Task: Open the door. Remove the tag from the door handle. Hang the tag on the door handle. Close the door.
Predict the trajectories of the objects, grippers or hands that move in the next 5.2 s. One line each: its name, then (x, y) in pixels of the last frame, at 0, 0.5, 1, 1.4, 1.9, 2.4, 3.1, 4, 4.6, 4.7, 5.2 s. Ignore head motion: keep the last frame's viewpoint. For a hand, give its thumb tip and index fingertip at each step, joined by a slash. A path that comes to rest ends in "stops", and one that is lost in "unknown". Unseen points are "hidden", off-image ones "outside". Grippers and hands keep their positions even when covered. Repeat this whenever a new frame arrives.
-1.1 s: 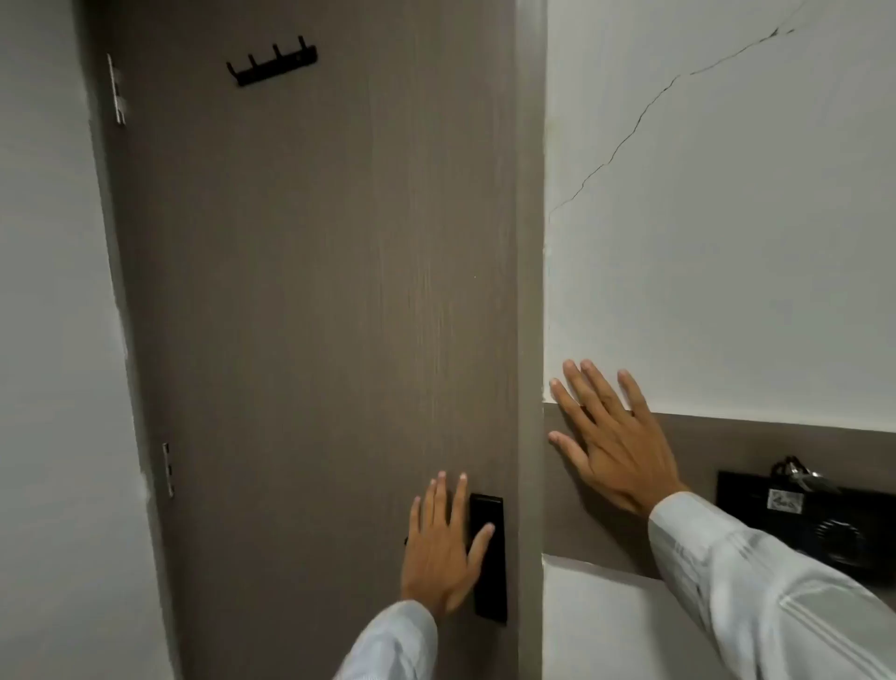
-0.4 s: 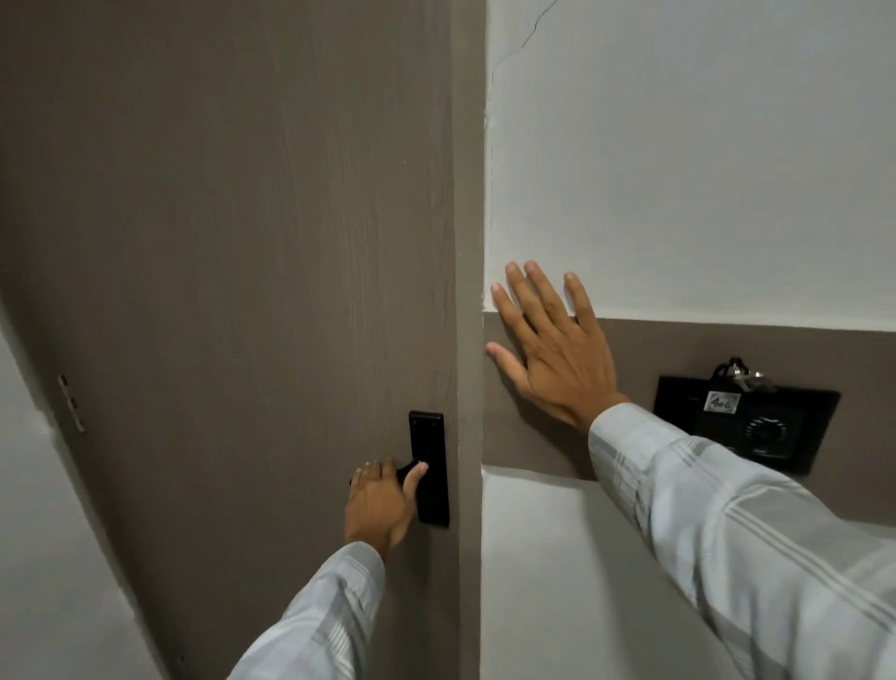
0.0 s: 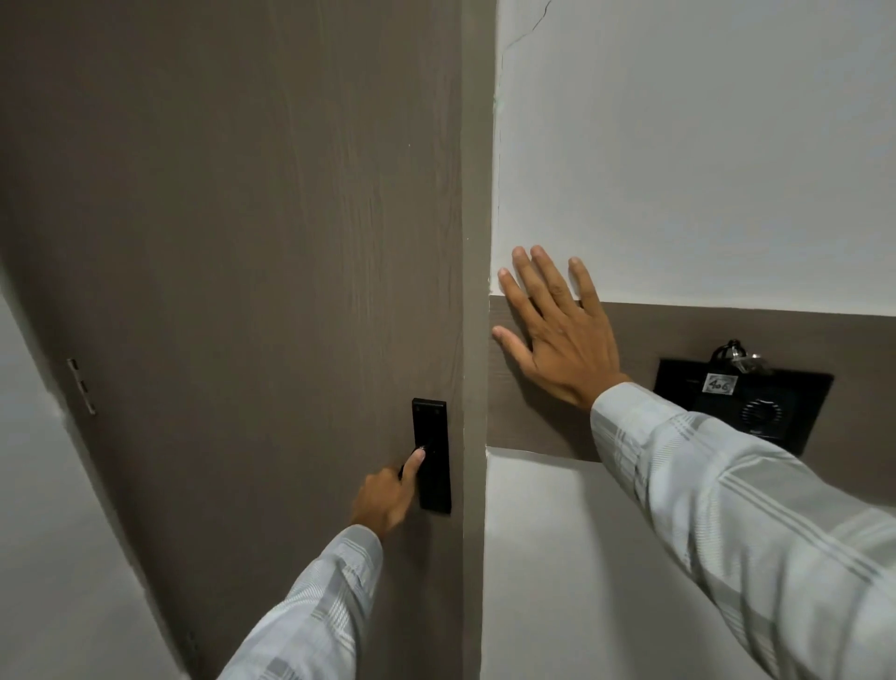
brown wooden door with black lever handle: (280, 308) (248, 302) (246, 319) (207, 399) (103, 450) (166, 517) (166, 517) (166, 517) (166, 517) (166, 517) (88, 467)
white do-not-disturb tag: hidden hidden hidden (333, 574) (275, 610) outside outside outside hidden hidden hidden
left hand: (419, 451)/(410, 475) (403, 481)/(379, 485) (339, 512)/(328, 529) (302, 599)/(228, 521) outside/(98, 619) outside outside outside outside/(577, 650) outside/(437, 664) outside
right hand: (500, 323)/(510, 261) (508, 336)/(516, 276) (467, 450)/(453, 398) (356, 565)/(360, 509) (294, 574)/(290, 582) outside outside outside (712, 608)/(678, 559) (618, 580)/(578, 514) outside

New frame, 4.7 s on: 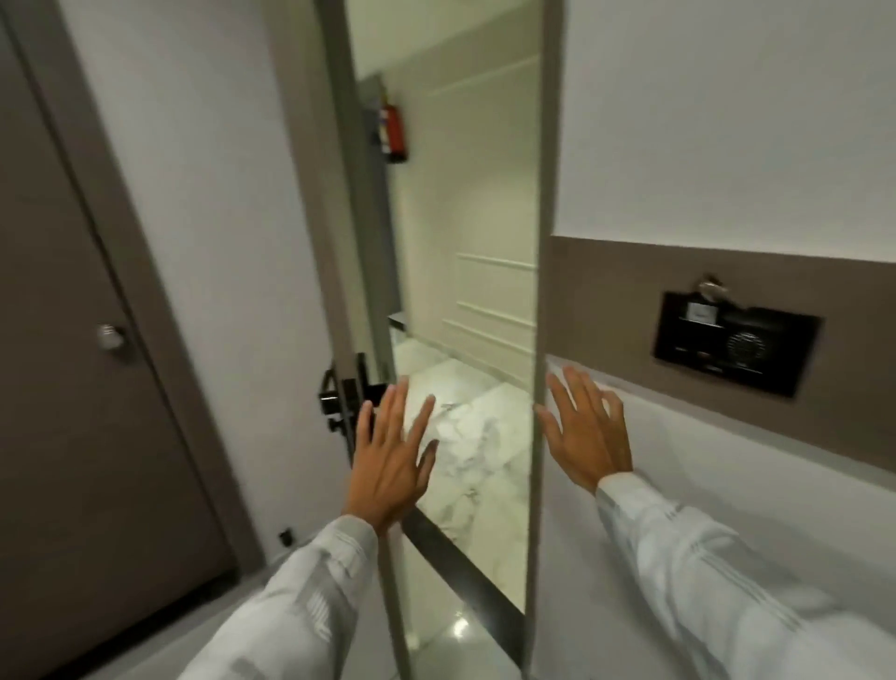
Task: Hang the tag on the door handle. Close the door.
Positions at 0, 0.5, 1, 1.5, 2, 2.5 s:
brown wooden door with black lever handle: (336, 287) (320, 265) (350, 265) (397, 253) (412, 247) (415, 245)
left hand: (432, 443)/(427, 400) (300, 402)/(274, 362) (380, 401)/(357, 359) (449, 375)/(444, 338) (480, 367)/(477, 338) (497, 345)/(498, 324)
right hand: (541, 407)/(550, 381) (299, 265)/(299, 204) (344, 258)/(343, 203) (456, 240)/(461, 194) (490, 225)/(503, 189) (503, 223)/(519, 190)

